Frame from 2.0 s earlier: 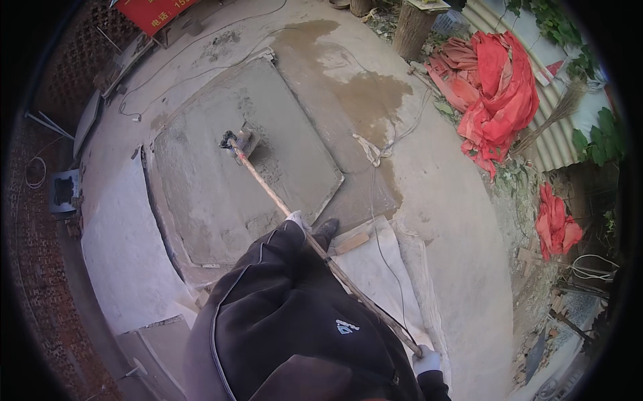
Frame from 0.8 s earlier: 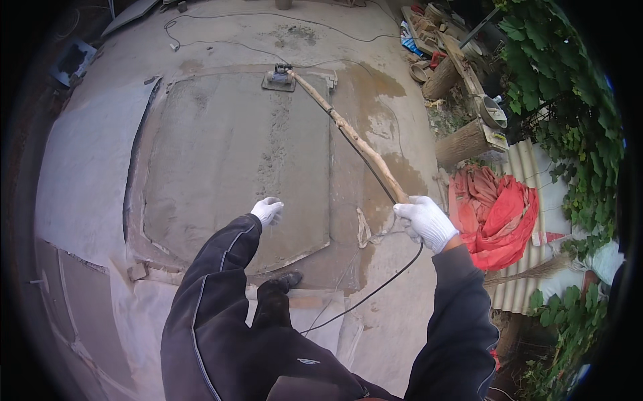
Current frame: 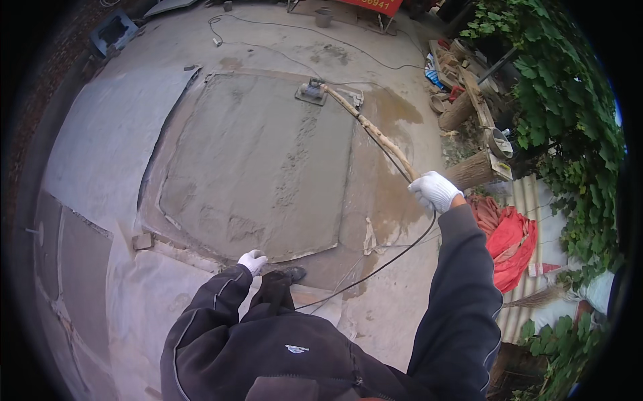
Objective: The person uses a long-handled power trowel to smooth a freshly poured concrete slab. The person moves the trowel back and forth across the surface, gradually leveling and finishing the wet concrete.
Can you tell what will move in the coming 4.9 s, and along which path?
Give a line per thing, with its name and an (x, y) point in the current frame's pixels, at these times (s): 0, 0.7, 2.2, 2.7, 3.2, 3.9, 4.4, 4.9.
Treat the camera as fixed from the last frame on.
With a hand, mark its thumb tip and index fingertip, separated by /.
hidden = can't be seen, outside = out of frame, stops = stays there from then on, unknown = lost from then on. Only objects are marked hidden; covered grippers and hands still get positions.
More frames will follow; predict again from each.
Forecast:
power trowel with long wooden handle: (364, 121) (360, 129) (383, 160) (384, 161) (381, 165) (373, 173) (370, 180) (357, 198)
left hand: (264, 258)/(263, 256) (228, 279)/(228, 278) (238, 274)/(237, 272) (231, 278)/(231, 277) (244, 275)/(243, 275) stops
right hand: (411, 186)/(415, 193) (412, 202)/(416, 206) (434, 240)/(433, 240) (439, 240)/(440, 243) (438, 250)/(437, 252) (428, 265)/(429, 266) (419, 279)/(420, 278) (384, 301)/(389, 299)

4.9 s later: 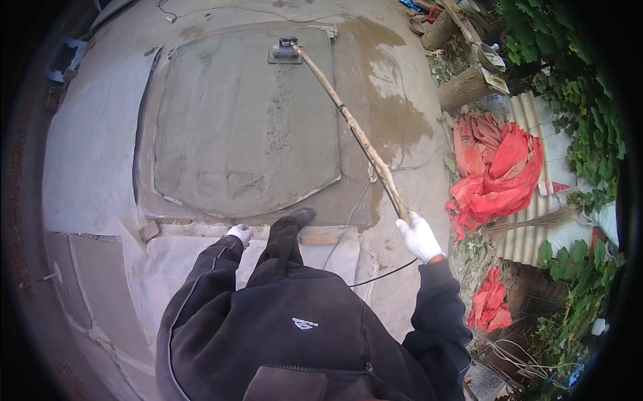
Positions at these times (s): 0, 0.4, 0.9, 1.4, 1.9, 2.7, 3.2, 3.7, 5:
power trowel with long wooden handle: (348, 116) (335, 126) (332, 127) (333, 123) (326, 149) (304, 152) (298, 142) (304, 147) (283, 175)
left hand: (252, 232)/(251, 232) (306, 195)/(310, 198) (334, 183)/(340, 194) (311, 170)/(320, 181) (216, 232)/(215, 230) (224, 342)/(225, 339) (205, 359)/(206, 357) (226, 336)/(228, 333) (243, 339)/(245, 339)
right hand: (400, 222)/(405, 219) (364, 242)/(369, 237) (339, 236)/(337, 240) (337, 245)/(338, 251) (332, 222)/(335, 227) (355, 207)/(357, 216) (363, 203)/(365, 214) (371, 205)/(372, 217) (360, 239)/(363, 250)

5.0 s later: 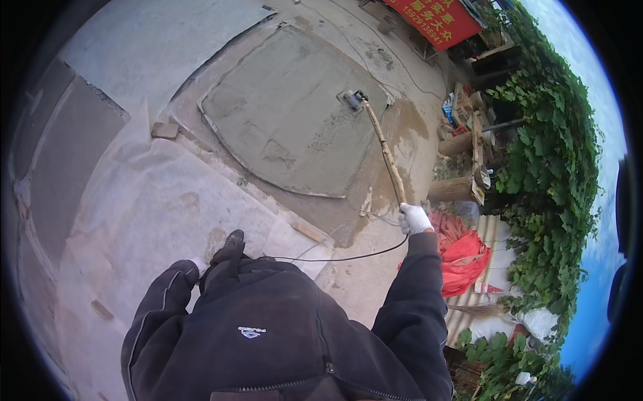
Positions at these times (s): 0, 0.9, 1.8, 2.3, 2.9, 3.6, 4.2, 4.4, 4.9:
power trowel with long wooden handle: (385, 147) (381, 151) (384, 153) (384, 153) (382, 159) (376, 166) (373, 167) stops
left hand: (214, 272)/(212, 274) (208, 257)/(207, 259) (205, 251)/(205, 253) (203, 250)/(203, 251) (201, 249)/(201, 251) (202, 252)/(202, 252) (204, 250)/(204, 252) (203, 250)/(204, 251) (201, 247)/(201, 248)
right hand: (402, 204)/(402, 211) (400, 213)/(400, 219) (410, 217)/(408, 224) (412, 221)/(409, 228) (408, 229)/(405, 237) (395, 240)/(394, 245) (393, 245)/(392, 252) (393, 249)/(391, 256) (384, 255)/(382, 260)

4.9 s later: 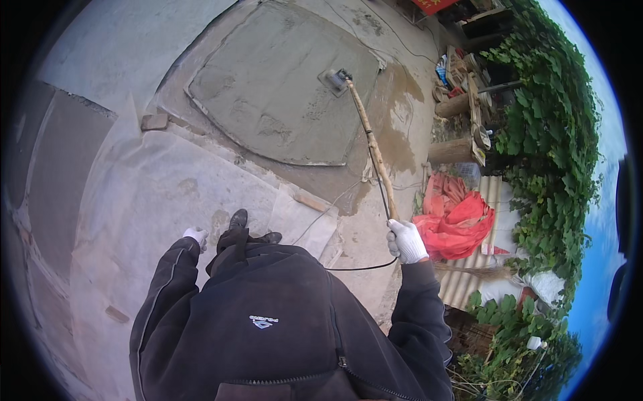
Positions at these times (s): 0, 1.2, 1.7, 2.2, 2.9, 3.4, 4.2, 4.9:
power trowel with long wooden handle: (371, 138) (364, 143) (362, 147) (363, 148) (360, 150) (355, 153) (363, 173) (371, 188)
right hand: (391, 222)/(389, 227) (378, 238)/(377, 242) (375, 246)/(376, 250) (383, 249)/(384, 253) (378, 260)/(378, 262) (373, 267)/(373, 271) (371, 281)/(370, 283) (380, 291)/(378, 292)

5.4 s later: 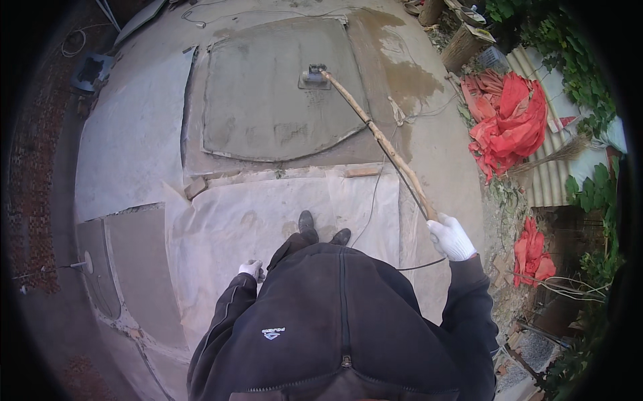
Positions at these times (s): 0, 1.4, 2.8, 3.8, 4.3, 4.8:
power trowel with long wooden handle: (375, 130) (370, 131) (365, 135) (373, 145) (370, 146) (372, 153)
left hand: (260, 260)/(261, 261) (276, 239)/(275, 241) (384, 151)/(375, 163) (377, 164)/(371, 170) (384, 166)/(380, 175) (387, 172)/(383, 182)
right hand: (432, 223)/(430, 223) (431, 238)/(429, 232) (419, 259)/(420, 247) (426, 267)/(427, 256) (427, 275)/(429, 267) (428, 282)/(430, 270)

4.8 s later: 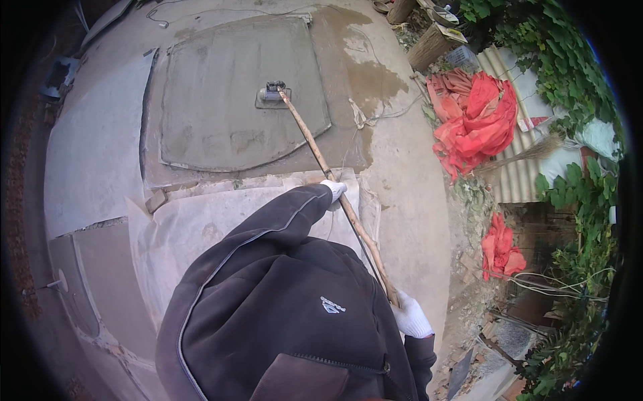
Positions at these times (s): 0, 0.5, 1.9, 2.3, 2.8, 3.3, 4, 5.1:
power trowel with long wooden handle: (328, 171) (327, 177) (338, 187) (356, 177) (387, 164) (404, 151) (411, 156) (417, 160)
left hand: (345, 187)/(341, 197) (347, 194)/(342, 203) (334, 190)/(332, 195) (359, 186)/(358, 191) (393, 178)/(391, 187) (408, 161)/(406, 169) (411, 159)/(407, 166) (417, 162)/(414, 170)
right hand: (388, 306)/(391, 292) (388, 309)/(391, 295) (389, 311)/(393, 302) (432, 291)/(432, 279) (475, 250)/(470, 240) (491, 221)/(483, 214) (494, 216)/(486, 208) (501, 215)/(493, 207)

